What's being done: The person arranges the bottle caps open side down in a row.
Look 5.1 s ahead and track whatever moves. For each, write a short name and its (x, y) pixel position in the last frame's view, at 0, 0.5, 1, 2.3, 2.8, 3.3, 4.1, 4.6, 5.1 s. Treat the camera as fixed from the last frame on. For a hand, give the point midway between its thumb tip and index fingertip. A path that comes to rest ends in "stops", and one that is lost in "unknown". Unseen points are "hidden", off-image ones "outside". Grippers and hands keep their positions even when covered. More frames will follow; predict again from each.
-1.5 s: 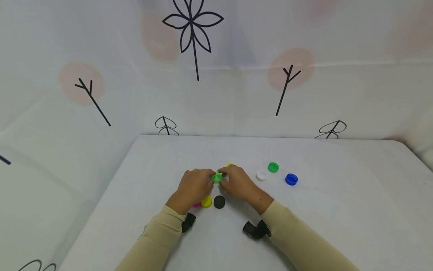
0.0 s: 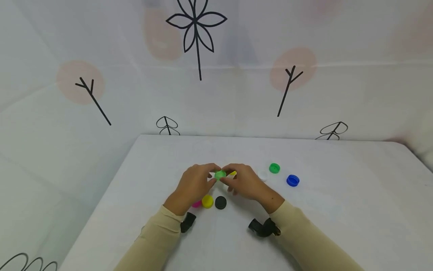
light green bottle cap: (221, 175) (219, 169) (220, 165) (221, 162) (220, 163) (222, 164) (237, 188) (235, 194) (234, 197)
left hand: (225, 177) (224, 173) (225, 169) (225, 162) (224, 164) (225, 167) (240, 190) (238, 198) (237, 201)
right hand: (225, 178) (226, 171) (227, 167) (227, 164) (226, 165) (228, 167) (244, 191) (241, 198) (241, 201)

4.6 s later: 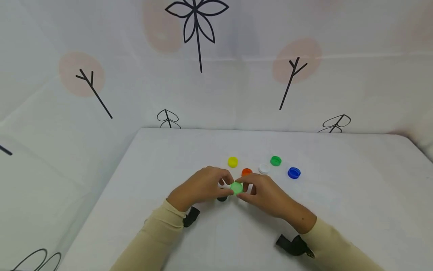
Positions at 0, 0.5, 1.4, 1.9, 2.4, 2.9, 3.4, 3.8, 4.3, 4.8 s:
left hand: (239, 192) (238, 194) (237, 197) (238, 197) (239, 194) (247, 178) (249, 180) (249, 180) (251, 181) (253, 178)
right hand: (241, 192) (242, 195) (241, 196) (242, 197) (242, 196) (255, 175) (256, 178) (255, 180) (255, 182) (255, 178)

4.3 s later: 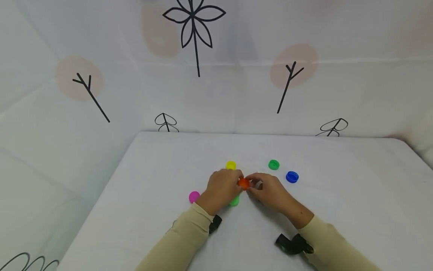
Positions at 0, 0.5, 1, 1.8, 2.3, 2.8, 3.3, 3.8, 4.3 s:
orange bottle cap: (244, 184) (245, 179) (246, 175) (248, 169) (248, 169) (248, 173) (246, 183) (246, 193) (246, 197)
left hand: (249, 185) (251, 181) (252, 178) (252, 172) (254, 169) (254, 176) (250, 186) (250, 196) (249, 200)
right hand: (253, 186) (253, 182) (253, 179) (255, 170) (258, 167) (257, 173) (254, 186) (256, 196) (255, 200)

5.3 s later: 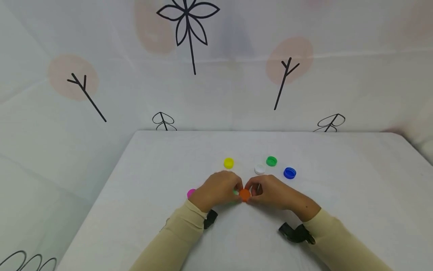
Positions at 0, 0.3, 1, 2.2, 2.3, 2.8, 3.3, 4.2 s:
yellow bottle cap: (229, 163) (229, 163) (229, 163) (230, 164) (230, 163) (233, 158) (236, 157) (252, 164)
left hand: (247, 197) (247, 183) (237, 169) (236, 173) (236, 170) (236, 163) (242, 157) (258, 162)
right hand: (253, 198) (253, 197) (241, 165) (237, 166) (237, 165) (239, 160) (242, 158) (261, 163)

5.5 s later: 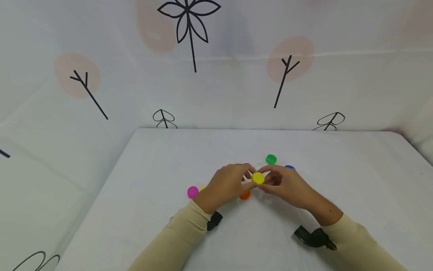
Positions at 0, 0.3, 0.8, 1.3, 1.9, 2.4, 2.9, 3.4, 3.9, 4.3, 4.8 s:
yellow bottle cap: (258, 178) (257, 183) (258, 187) (258, 189) (257, 191) stops
left hand: (263, 181) (261, 186) (261, 189) (261, 191) (260, 193) (259, 194) (260, 193) (265, 176) stops
right hand: (264, 182) (265, 187) (266, 191) (265, 193) (264, 194) (263, 194) (265, 193) (271, 171) (268, 171) stops

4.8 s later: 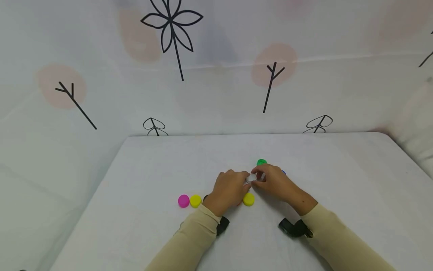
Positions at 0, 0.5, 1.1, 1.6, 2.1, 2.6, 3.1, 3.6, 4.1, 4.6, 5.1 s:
white bottle cap with blue logo: (251, 178) (252, 169) (254, 163) (254, 160) (254, 161) (255, 159) (256, 160) (267, 176) (264, 187) (263, 193) (263, 197)
left hand: (256, 181) (257, 173) (258, 166) (260, 162) (260, 161) (260, 161) (261, 162) (272, 179) (269, 190) (268, 197) (267, 200)
right hand: (258, 179) (260, 172) (260, 164) (261, 160) (262, 157) (261, 159) (262, 163) (274, 181) (272, 191) (272, 197) (271, 201)

